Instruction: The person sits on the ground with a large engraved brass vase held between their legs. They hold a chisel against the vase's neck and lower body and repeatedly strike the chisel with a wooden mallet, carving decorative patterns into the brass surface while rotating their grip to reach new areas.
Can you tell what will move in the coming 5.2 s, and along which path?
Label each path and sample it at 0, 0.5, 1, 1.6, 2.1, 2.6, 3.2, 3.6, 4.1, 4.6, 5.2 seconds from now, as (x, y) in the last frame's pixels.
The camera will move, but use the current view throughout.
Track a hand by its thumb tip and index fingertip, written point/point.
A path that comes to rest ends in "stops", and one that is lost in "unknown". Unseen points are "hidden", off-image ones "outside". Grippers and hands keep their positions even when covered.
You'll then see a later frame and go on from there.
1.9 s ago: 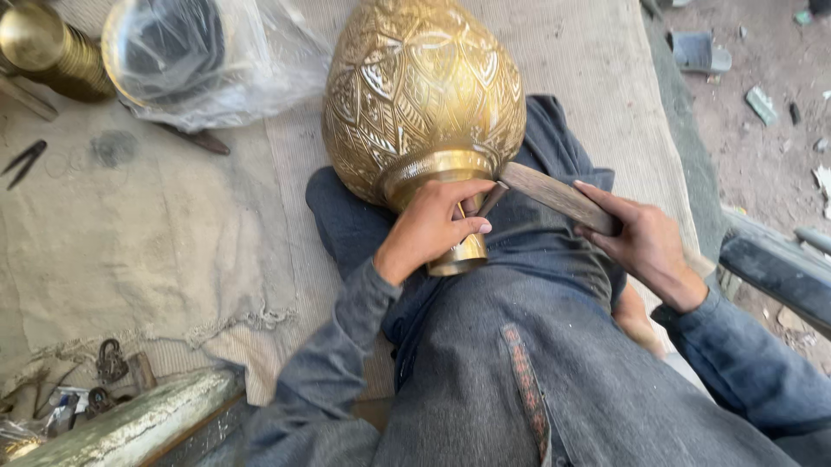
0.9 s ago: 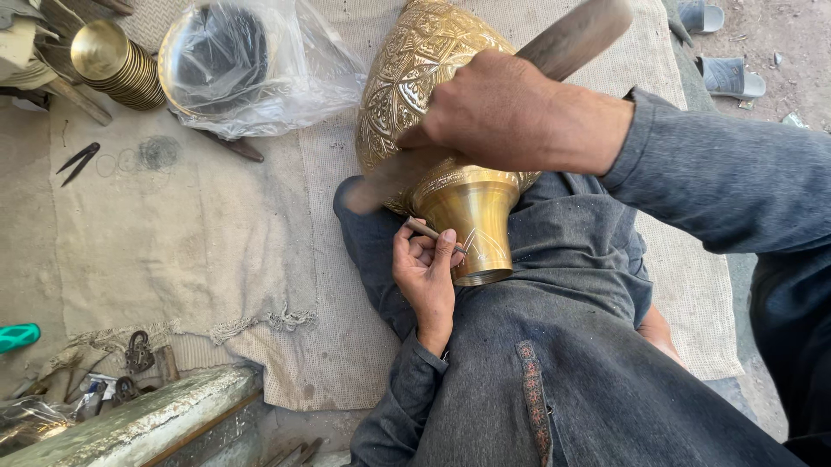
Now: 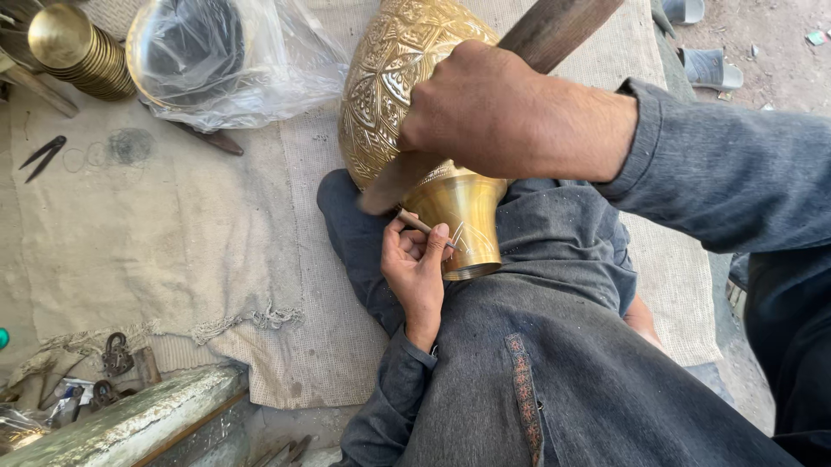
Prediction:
long wooden mallet stick: (491, 96) (475, 103) (519, 98) (588, 191) (591, 200) (590, 174) (588, 161) (578, 149) (587, 195) (601, 202) (593, 180)
small metal chisel: (427, 231) (431, 227) (415, 224) (475, 199) (483, 200) (467, 190) (467, 189) (452, 181) (464, 196) (474, 207) (464, 208)
left hand: (439, 227)/(418, 215) (445, 225)/(421, 211) (427, 219)/(408, 207) (475, 211)/(486, 174) (482, 217)/(498, 181) (474, 200)/(474, 166) (473, 200)/(478, 165) (462, 193)/(456, 157) (470, 208)/(476, 171) (474, 221)/(491, 182) (472, 221)/(466, 184)
right hand: (450, 137)/(438, 140) (429, 148)/(388, 123) (492, 145)/(435, 94) (564, 210)/(586, 149) (575, 227)/(587, 167) (555, 203)/(551, 144) (563, 184)/(579, 127) (553, 177)/(553, 114) (561, 211)/(576, 176) (571, 218)/(588, 173) (567, 212)/(546, 157)

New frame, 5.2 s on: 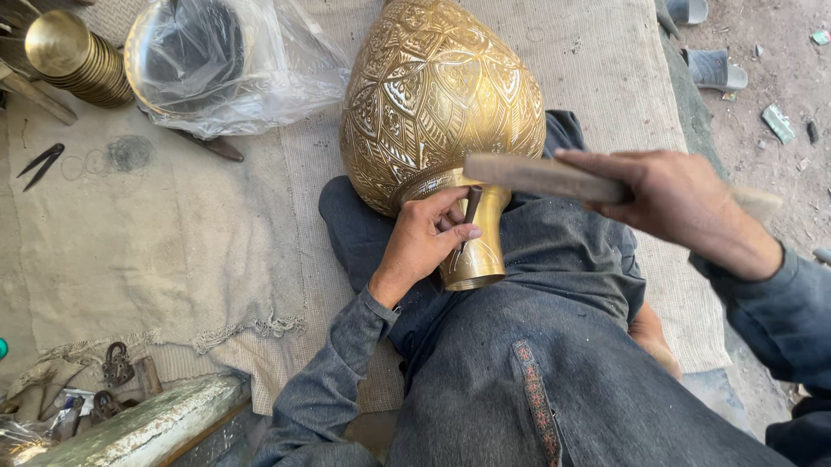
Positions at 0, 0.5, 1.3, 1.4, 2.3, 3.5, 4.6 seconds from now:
long wooden mallet stick: (613, 187) (610, 188) (625, 194) (629, 206) (596, 166) (600, 125) (632, 130)
small metal chisel: (469, 218) (473, 224) (470, 230) (472, 232) (463, 230) (425, 228) (457, 222)
left hand: (478, 232)/(471, 191) (479, 236)/(478, 195) (479, 244)/(483, 205) (480, 247)/(486, 208) (472, 244)/(462, 200) (444, 233)/(424, 213) (475, 220)/(457, 198)
right hand: (583, 222)/(560, 161) (594, 225)/(576, 153) (596, 223)/(611, 145) (597, 226)/(615, 151) (576, 194)/(560, 124) (560, 176)/(516, 108) (553, 169)/(495, 134)

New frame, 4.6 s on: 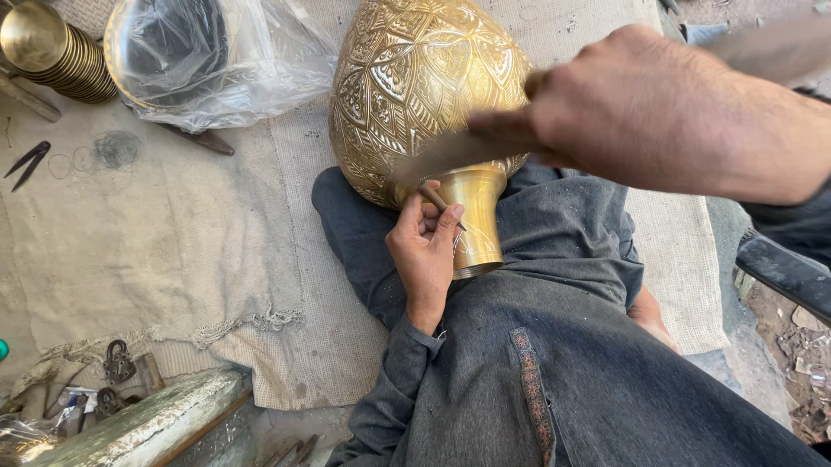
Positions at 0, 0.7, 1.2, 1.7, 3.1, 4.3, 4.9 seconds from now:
long wooden mallet stick: (610, 106) (629, 104) (559, 90) (613, 92) (616, 111) (592, 125) (618, 151)
small metal chisel: (443, 208) (450, 202) (442, 205) (446, 203) (460, 202) (457, 212) (467, 205)
left hand: (460, 205)/(442, 184) (463, 202)/(446, 178) (457, 202)/(435, 188) (464, 201)/(441, 184) (475, 204)/(450, 176) (473, 213)/(451, 190) (485, 212)/(464, 183)
right hand: (532, 149)/(474, 115) (588, 162)/(529, 103) (524, 143)/(463, 59) (556, 125)/(480, 104) (572, 157)/(539, 101) (577, 169)/(544, 79) (594, 188)/(553, 126)

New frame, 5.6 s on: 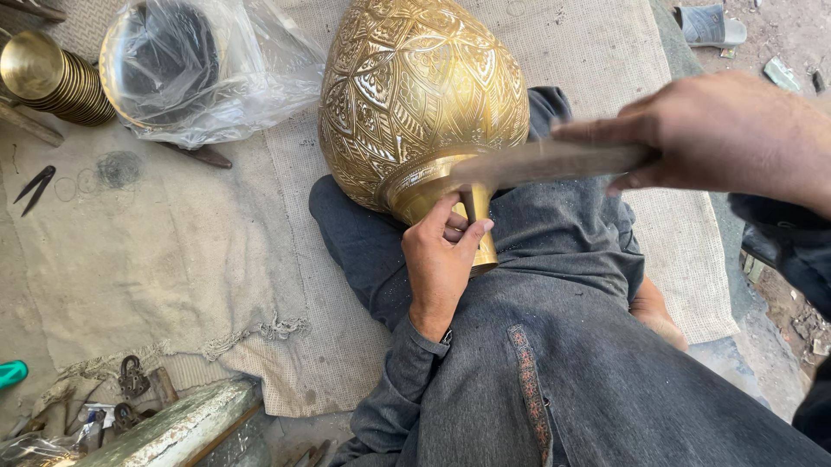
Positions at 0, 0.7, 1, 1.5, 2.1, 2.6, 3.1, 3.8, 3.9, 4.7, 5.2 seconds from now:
long wooden mallet stick: (636, 156) (643, 134) (603, 118) (583, 119) (633, 144) (610, 211) (608, 197) (605, 201) (611, 207) (597, 187) (623, 156)
small metal chisel: (471, 215) (434, 207) (434, 219) (436, 217) (454, 209) (477, 215) (467, 211) (467, 219) (470, 220) (456, 218) (441, 216)
left hand: (490, 222)/(469, 190) (450, 212)/(429, 183) (449, 217)/(420, 194) (452, 214)/(418, 190) (470, 218)/(451, 175) (482, 229)/(490, 192) (472, 229)/(477, 187) (470, 236)/(484, 195) (471, 236)/(488, 197) (463, 235)/(462, 194) (455, 226)/(440, 186)
right hand: (628, 197)/(576, 140) (621, 183)/(604, 93) (584, 147)/(542, 83) (525, 160)/(474, 118) (605, 186)/(568, 122) (579, 233)/(587, 170) (579, 220)/(586, 157) (578, 223)/(591, 156) (579, 215)/(609, 152) (574, 217)/(558, 165) (592, 199)/(561, 147)

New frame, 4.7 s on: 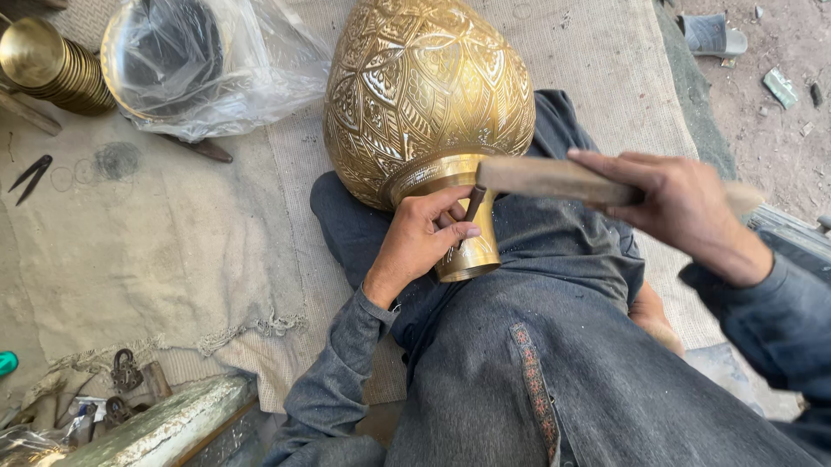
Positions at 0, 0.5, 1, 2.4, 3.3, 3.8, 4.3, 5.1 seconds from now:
long wooden mallet stick: (613, 185) (642, 155) (614, 193) (571, 101) (589, 128) (625, 122) (631, 133) (629, 128)
small metal chisel: (470, 214) (455, 212) (470, 220) (433, 232) (440, 224) (455, 213) stops
left hand: (477, 231)/(477, 190) (469, 222)/(454, 181) (475, 237)/(480, 194) (447, 228)/(425, 218) (457, 221)/(434, 205) (470, 214)/(445, 182) (471, 215)/(456, 181) (475, 220)/(443, 190)
right hand: (588, 215)/(574, 163) (609, 197)/(578, 144) (594, 226)/(588, 156) (523, 168)/(448, 112) (515, 174)/(458, 132) (588, 166)/(545, 112) (604, 177)/(559, 125) (597, 168)/(534, 126)

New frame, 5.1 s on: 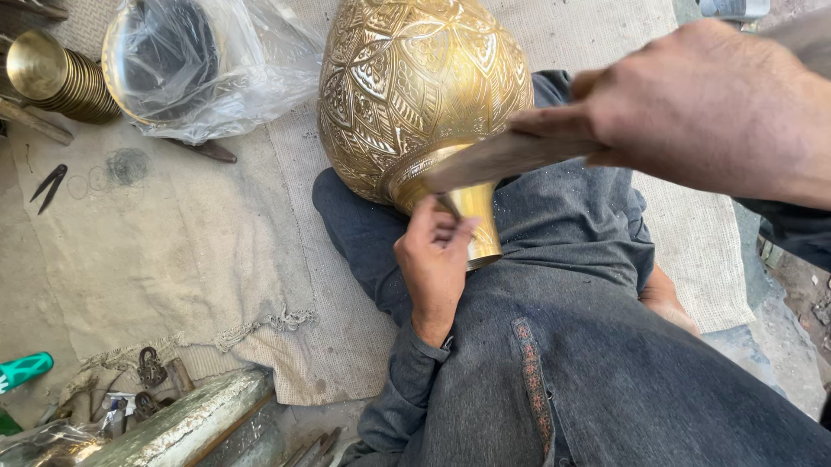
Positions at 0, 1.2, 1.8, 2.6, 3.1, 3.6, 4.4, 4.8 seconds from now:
long wooden mallet stick: (630, 117) (631, 112) (653, 196) (617, 206) (636, 158) (612, 102) (630, 128) (645, 178)
small metal chisel: (456, 214) (463, 208) (486, 209) (479, 209) (461, 206) (444, 213) (459, 204) (467, 207)
left hand: (475, 216)/(442, 186) (483, 214)/(454, 175) (497, 226)/(491, 176) (482, 225)/(496, 184) (472, 220)/(461, 175) (460, 215)/(433, 185) (472, 213)/(453, 173) (476, 216)/(467, 175)
right hand: (598, 159)/(531, 118) (598, 158)/(559, 100) (630, 238)/(608, 174) (592, 226)/(601, 162) (601, 189)/(577, 137) (563, 154)/(517, 104) (584, 181)/(543, 119) (610, 221)/(586, 151)

